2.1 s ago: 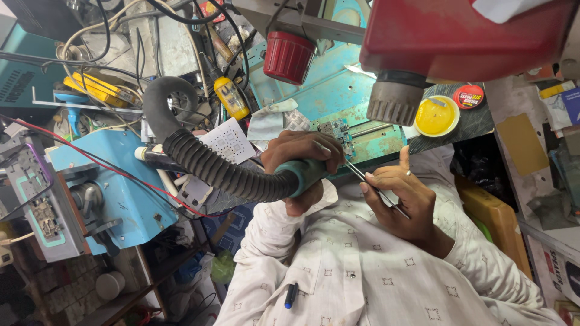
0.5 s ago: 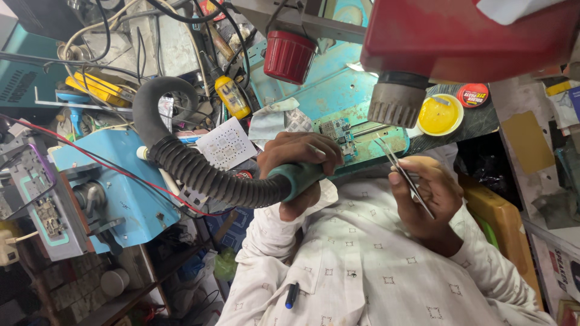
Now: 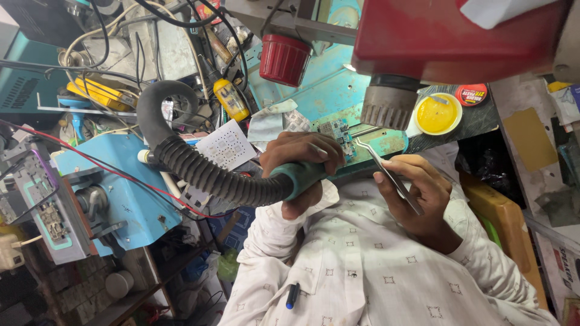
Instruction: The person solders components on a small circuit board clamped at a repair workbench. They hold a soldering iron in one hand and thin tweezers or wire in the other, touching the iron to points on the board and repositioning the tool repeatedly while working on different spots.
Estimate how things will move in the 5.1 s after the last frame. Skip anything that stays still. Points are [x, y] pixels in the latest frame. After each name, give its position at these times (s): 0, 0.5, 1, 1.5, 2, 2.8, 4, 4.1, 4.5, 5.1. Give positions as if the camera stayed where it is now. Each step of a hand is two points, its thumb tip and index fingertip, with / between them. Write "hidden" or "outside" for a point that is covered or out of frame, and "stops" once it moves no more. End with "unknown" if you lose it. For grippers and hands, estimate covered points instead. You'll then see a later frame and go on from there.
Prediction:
teal hot air gun with black hose: [296, 178] [294, 174] [292, 178] [289, 182] [288, 184] [289, 185] [287, 186] stops
curved metal tweezers: [391, 177] [391, 176] [393, 176] [393, 175] [464, 155] [458, 154] [471, 147] [469, 147] [468, 146] [462, 162]
left hand: [290, 222]/[316, 153] [287, 217]/[313, 148] [285, 221]/[309, 151] [282, 226]/[308, 155] [279, 229]/[311, 159] stops
right hand: [379, 176]/[387, 164] [378, 174]/[387, 162] [379, 173]/[389, 162] [379, 173]/[389, 161] [455, 150]/[467, 143] [453, 152]/[458, 144] [463, 140]/[471, 137] [463, 141]/[471, 133] [461, 142]/[465, 136] [455, 159]/[457, 151]

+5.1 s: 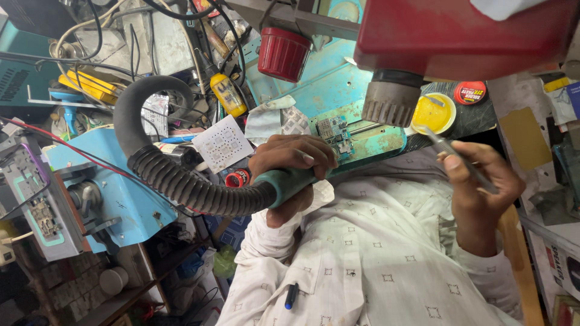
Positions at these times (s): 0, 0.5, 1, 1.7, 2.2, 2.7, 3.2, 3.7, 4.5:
teal hot air gun with black hose: [282, 185] [277, 185] [276, 185] [275, 183] [270, 186] [261, 191] stops
curved metal tweezers: [459, 160] [375, 173] [383, 177] [379, 179] [382, 170] [367, 171] [368, 172] [369, 172] [373, 168]
left hand: [275, 228]/[305, 157] [268, 230]/[300, 155] [266, 228]/[299, 154] [265, 228]/[298, 155] [257, 232]/[291, 159] [248, 237]/[284, 164] stops
right hand: [452, 157]/[455, 149] [380, 183]/[382, 173] [374, 177]/[379, 164] [372, 180]/[375, 169] [383, 174]/[385, 162] [368, 175]/[369, 163] [367, 177]/[369, 164] [369, 178]/[370, 165] [377, 173]/[373, 161]

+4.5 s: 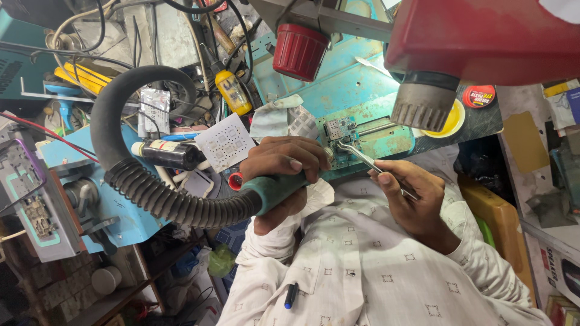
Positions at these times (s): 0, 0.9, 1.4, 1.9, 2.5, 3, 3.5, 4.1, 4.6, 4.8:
teal hot air gun with black hose: [270, 191] [284, 187] [287, 183] [287, 189] [289, 185] [289, 184] [286, 186] [293, 187] stops
curved metal tweezers: [380, 170] [415, 165] [409, 165] stops
left hand: [257, 237]/[292, 164] [272, 231]/[307, 159] [274, 227]/[309, 155] [273, 233]/[309, 162] [276, 230]/[312, 157] [275, 229]/[311, 155] [274, 231]/[309, 158] [279, 232]/[314, 160] [280, 228]/[314, 156] [279, 227]/[314, 154]
right hand: [383, 175]/[380, 163] [411, 166]/[408, 158] [403, 167]/[401, 157] stops

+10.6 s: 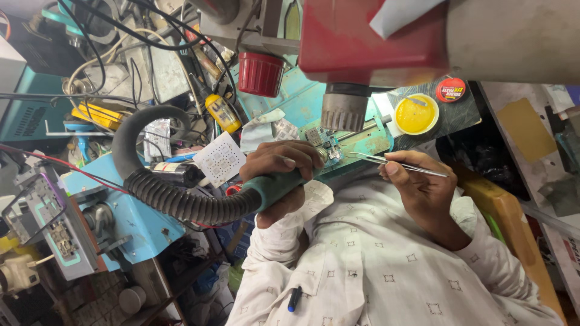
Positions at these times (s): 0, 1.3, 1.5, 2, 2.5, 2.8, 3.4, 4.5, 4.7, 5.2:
curved metal tweezers: [398, 164] [396, 164] [394, 162] [385, 160] [383, 161] [380, 161] [374, 166] stops
left hand: [261, 228]/[286, 160] [255, 241]/[281, 171] [258, 238]/[284, 168] [262, 231]/[286, 162] [258, 233]/[281, 164] [256, 236]/[281, 168] [258, 236]/[282, 165] stops
right hand: [391, 166]/[389, 157] [379, 164]/[385, 155] [379, 165]/[380, 152] [370, 161]/[369, 151] [367, 163]/[368, 152] [366, 162]/[366, 151] [359, 165]/[363, 153] stops

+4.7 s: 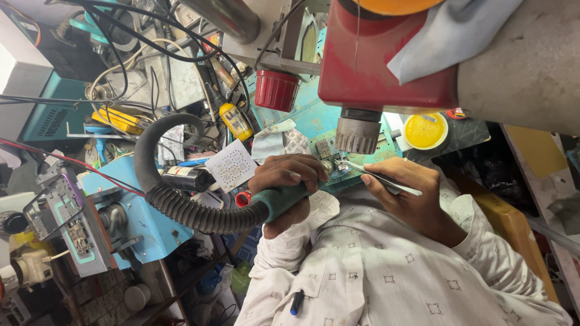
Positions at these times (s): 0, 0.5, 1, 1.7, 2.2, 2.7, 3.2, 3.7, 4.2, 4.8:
curved metal tweezers: [381, 178] [381, 178] [383, 182] [367, 186] [368, 185] [380, 187] stops
left hand: [268, 241]/[293, 175] [268, 241]/[291, 174] [264, 242]/[289, 175] [257, 247]/[282, 179] [256, 246]/[282, 179] [261, 248]/[288, 180] stops
right hand: [365, 176]/[369, 166] [365, 175]/[370, 165] [368, 180]/[374, 171] [353, 185]/[356, 176] [354, 184]/[357, 175] [365, 183]/[367, 179] stops

